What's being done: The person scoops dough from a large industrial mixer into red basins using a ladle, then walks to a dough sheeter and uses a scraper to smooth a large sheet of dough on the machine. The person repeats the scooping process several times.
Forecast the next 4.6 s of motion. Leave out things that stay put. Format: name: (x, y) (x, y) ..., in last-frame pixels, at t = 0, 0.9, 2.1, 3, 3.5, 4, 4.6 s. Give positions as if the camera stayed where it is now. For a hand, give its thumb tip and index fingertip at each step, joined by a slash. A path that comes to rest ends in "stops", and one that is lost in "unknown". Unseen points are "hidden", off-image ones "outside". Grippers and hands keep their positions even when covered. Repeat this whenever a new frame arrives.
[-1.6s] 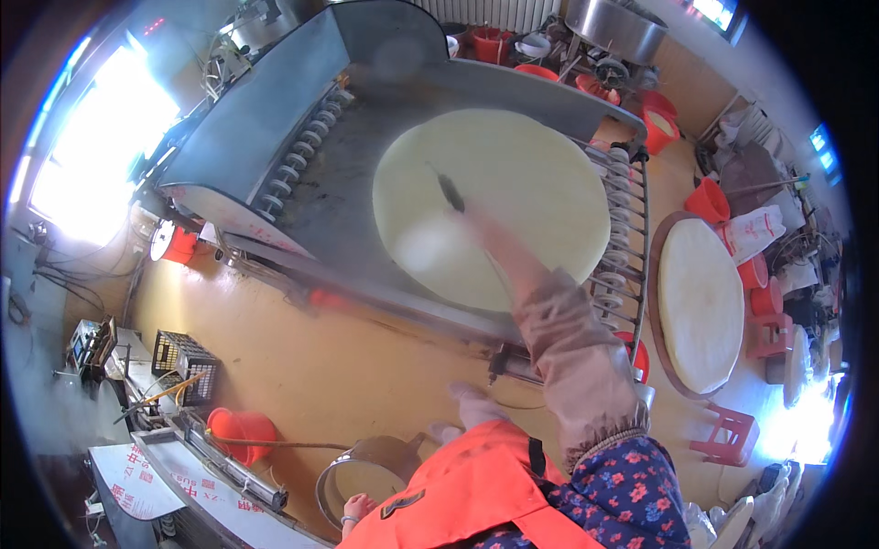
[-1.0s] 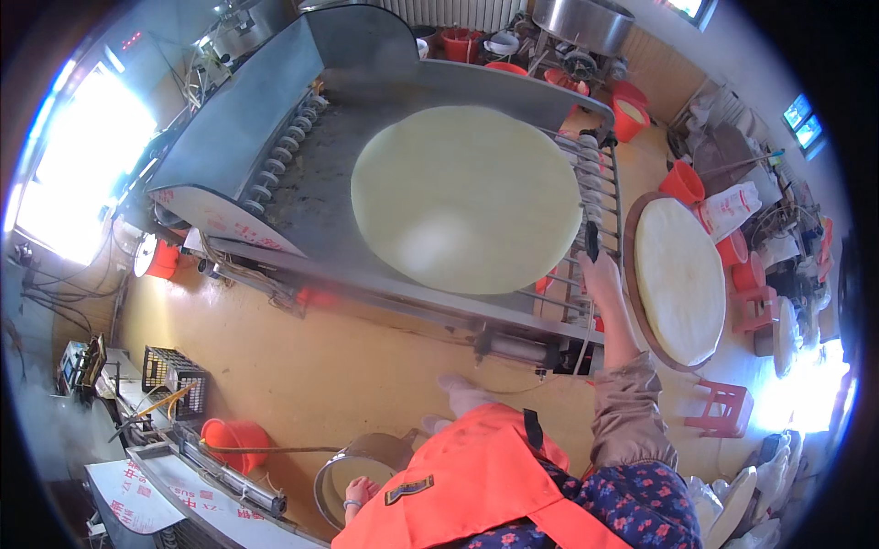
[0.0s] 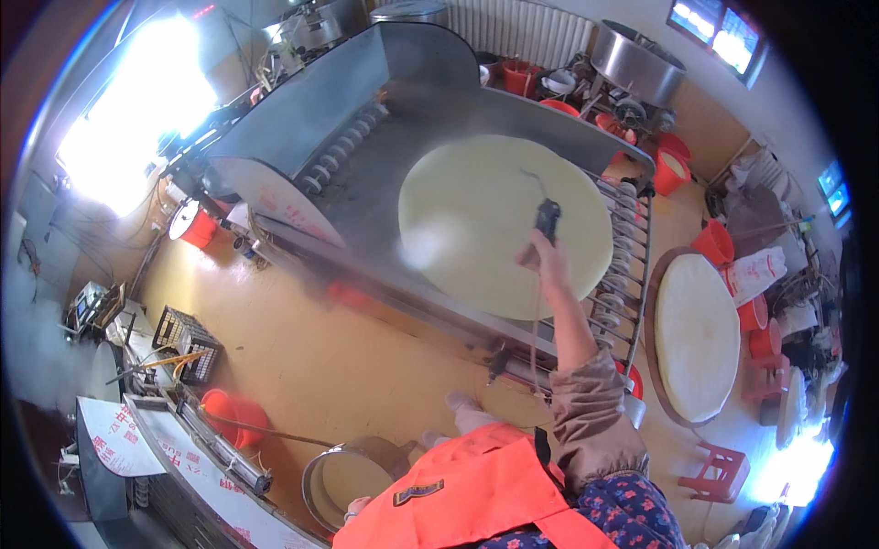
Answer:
black spray gun with metal nozzle: (547, 220) (567, 333) (246, 147) hidden hidden hidden hidden
left hand: (366, 492)/(367, 492) (366, 478)/(368, 477) (373, 486)/(373, 483) (418, 522)/(420, 521) (397, 523)/(403, 522) (389, 498)/(387, 496) (512, 462)/(509, 457)
right hand: (535, 231)/(528, 247) (544, 369)/(544, 357) (250, 196)/(254, 188) (239, 161)/(247, 161) (222, 241)/(227, 237) (440, 438)/(440, 430) (603, 485)/(603, 481)

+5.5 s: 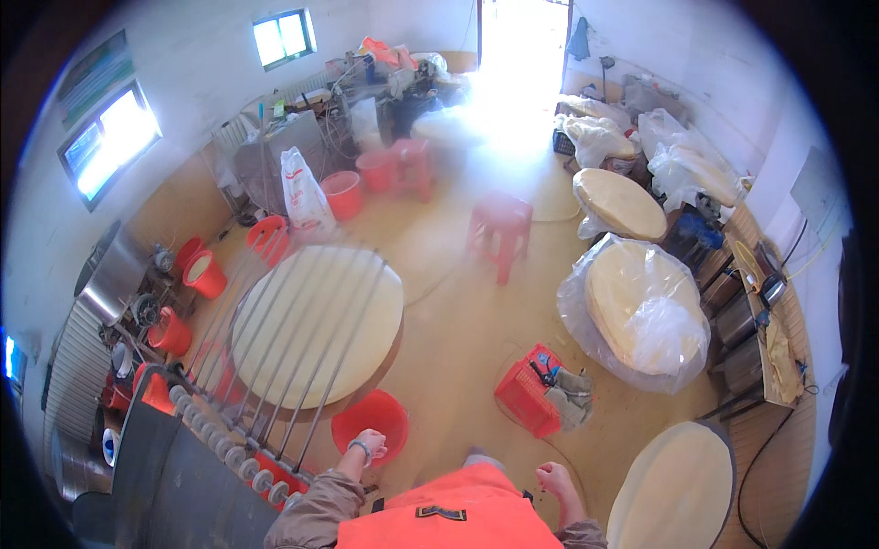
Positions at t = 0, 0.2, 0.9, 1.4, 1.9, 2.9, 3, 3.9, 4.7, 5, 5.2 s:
large round dough sheet: (317, 325) (317, 325) (317, 325) (317, 325) (313, 329) (312, 336) (312, 336) (309, 350) stops
left hand: (384, 438)/(384, 437) (383, 421)/(384, 424) (402, 402)/(405, 405) (359, 384)/(362, 386) (318, 390)/(323, 390) (348, 390)/(349, 394) (349, 389)/(349, 393) (389, 356)/(386, 362) (329, 292)/(328, 298) (322, 270)/(320, 278) (304, 267)/(302, 273)
right hand: (538, 472)/(538, 474) (548, 444)/(548, 445) (551, 389)/(550, 390) (553, 408)/(551, 410) (544, 414)/(543, 417) (520, 375)/(520, 378) (519, 371)/(519, 374) (451, 221)/(453, 224) (380, 189)/(382, 192) (323, 177)/(324, 179) (278, 194)/(278, 197)

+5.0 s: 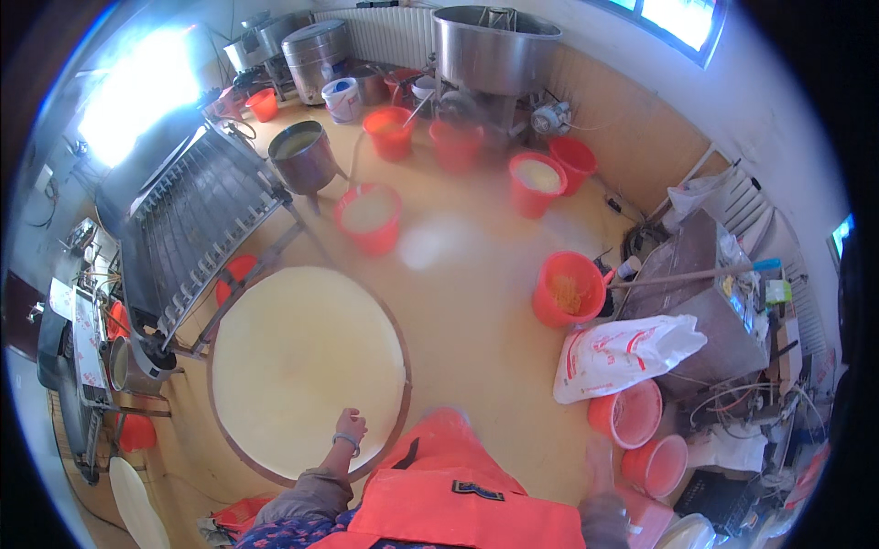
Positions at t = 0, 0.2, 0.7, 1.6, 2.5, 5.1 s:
left hand: (362, 419)/(358, 412) (375, 393)/(371, 388) (401, 280)/(401, 282) (404, 193)/(406, 193) (414, 122)/(415, 123) (342, 90)/(340, 88)
right hand: (586, 437)/(587, 435) (569, 344)/(568, 342) (570, 320)/(570, 330) (528, 156)/(529, 160) (510, 133)/(509, 135) unknown

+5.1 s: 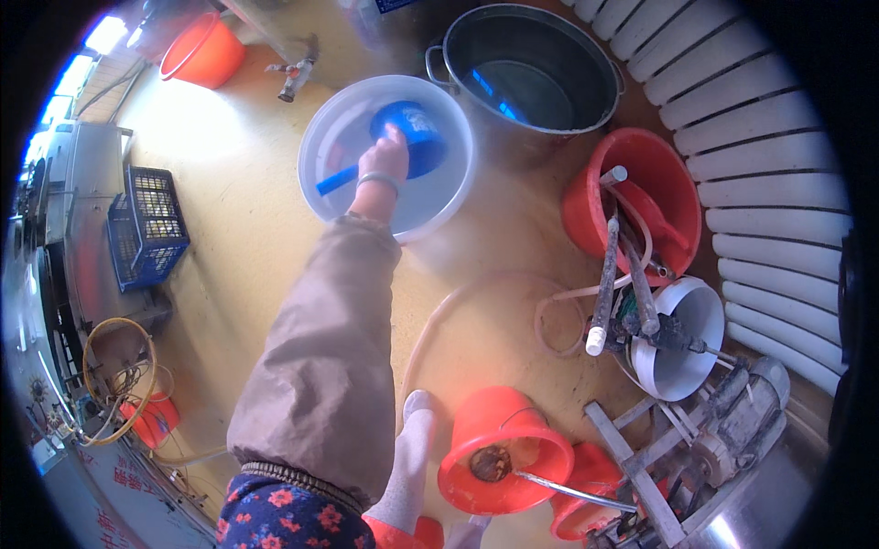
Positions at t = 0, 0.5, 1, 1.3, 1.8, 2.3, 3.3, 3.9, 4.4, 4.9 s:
blue plastic water dipper: (401, 143) (417, 168) (346, 162) (431, 535) outside outside outside outside outside (558, 524)
left hand: (394, 150)/(384, 129) (392, 171)/(388, 172) (311, 177)/(310, 184) (308, 427)/(301, 437) outside outside outside outside outside outside

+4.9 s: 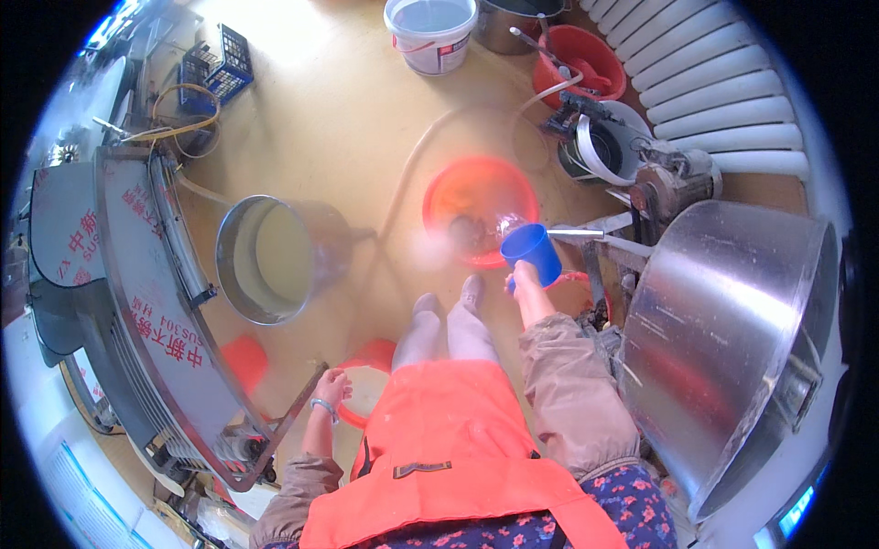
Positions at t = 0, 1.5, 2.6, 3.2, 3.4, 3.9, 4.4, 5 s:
blue plastic water dipper: (529, 257) (458, 41) (456, 20) stops
long metal ladle: (556, 233) (556, 233) (484, 276) (500, 243) (494, 248) (464, 253) stops
left hand: (343, 373)/(343, 370) (430, 91)/(431, 95) (501, 269)/(500, 281) (495, 233)/(496, 235) (500, 225)/(496, 226) (479, 242)/(475, 247) stops
right hand: (517, 265)/(511, 267) (501, 150)/(509, 145) (505, 293)/(510, 300) (534, 214)/(536, 218) (510, 219)/(511, 222) (453, 272)/(460, 267) (447, 279)/(459, 268) (446, 302)/(456, 289)

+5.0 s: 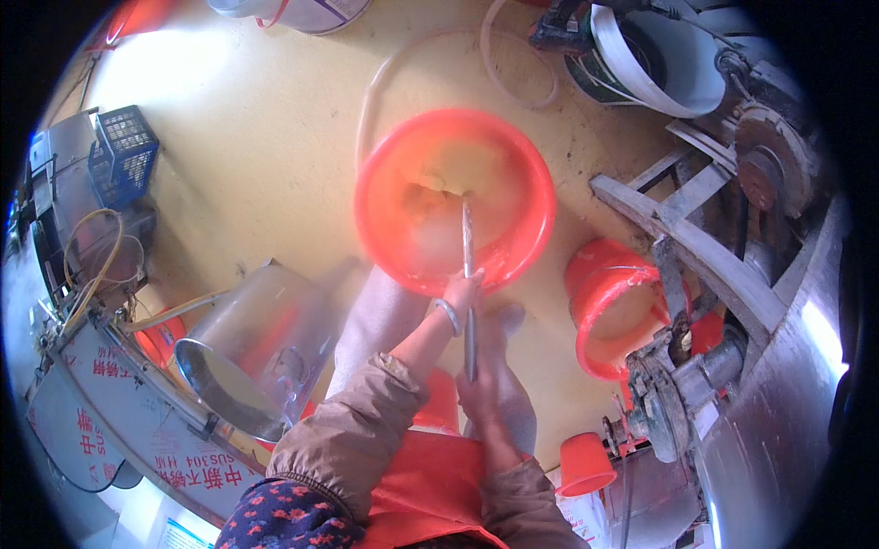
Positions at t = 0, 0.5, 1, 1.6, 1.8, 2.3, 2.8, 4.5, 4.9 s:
long metal ladle: (468, 268) (489, 326) (491, 377) outside hidden hidden hidden (697, 477) (687, 469)
lump of yellow dough: (450, 172) (456, 196) (451, 208) outside hidden hidden hidden hidden hidden
left hand: (482, 270)/(478, 279) (494, 296)/(490, 310) (497, 317)/(490, 337) outside unknown
right hand: (464, 372)/(475, 345) (484, 405)/(492, 374) (492, 433)/(498, 405) outside outside outside outside (688, 482)/(686, 483) (661, 476)/(658, 469)

